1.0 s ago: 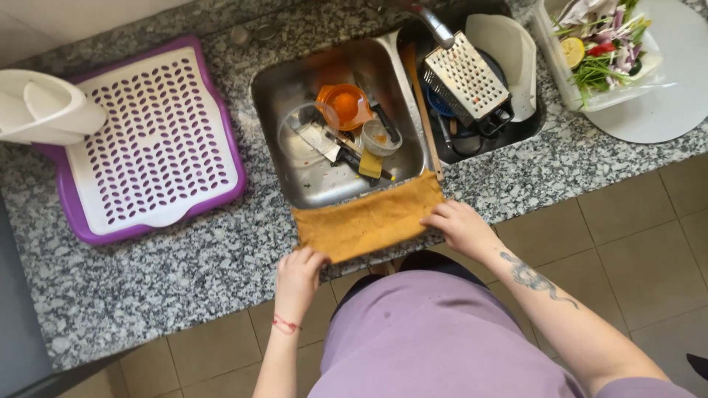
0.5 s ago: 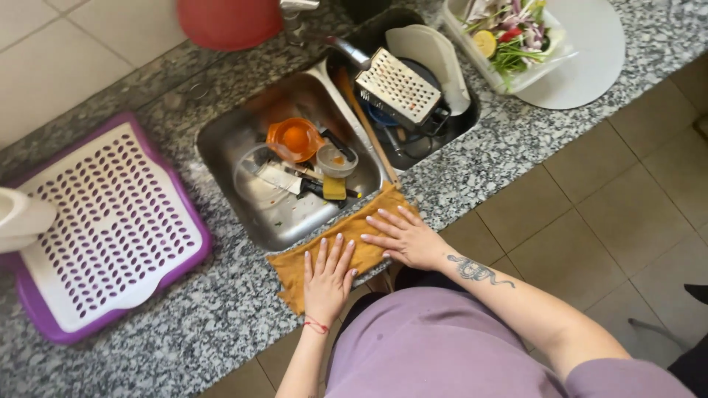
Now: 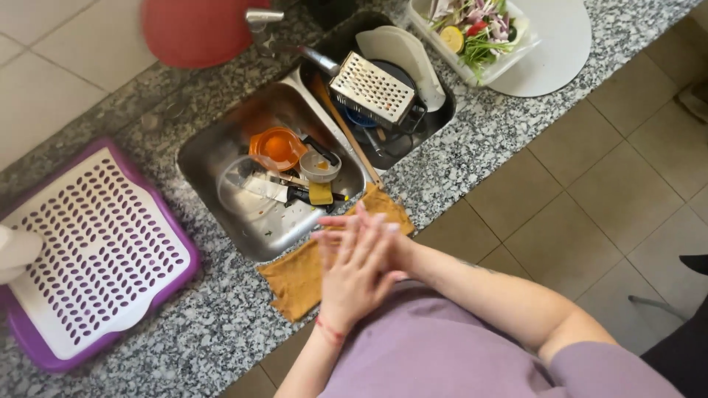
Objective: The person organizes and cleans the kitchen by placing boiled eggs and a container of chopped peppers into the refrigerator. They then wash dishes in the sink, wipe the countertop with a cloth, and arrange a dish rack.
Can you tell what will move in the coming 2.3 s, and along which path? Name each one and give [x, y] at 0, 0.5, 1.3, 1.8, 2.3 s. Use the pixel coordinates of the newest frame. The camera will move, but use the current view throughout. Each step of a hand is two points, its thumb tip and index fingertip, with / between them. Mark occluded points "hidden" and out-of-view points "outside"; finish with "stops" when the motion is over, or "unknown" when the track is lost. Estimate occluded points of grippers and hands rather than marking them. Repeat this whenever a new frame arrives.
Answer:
wide clear plastic container: [247, 187] [247, 187] [247, 187] [247, 187] [262, 187]
left hand: [406, 274]/[391, 226] [347, 252]/[314, 210] [257, 252]/[254, 242] [260, 223]/[261, 214] [252, 196]/[256, 190]
right hand: [360, 202]/[317, 222] [326, 240]/[303, 237] [255, 91]/[242, 93] [268, 143]/[264, 137] [300, 192]/[299, 191]

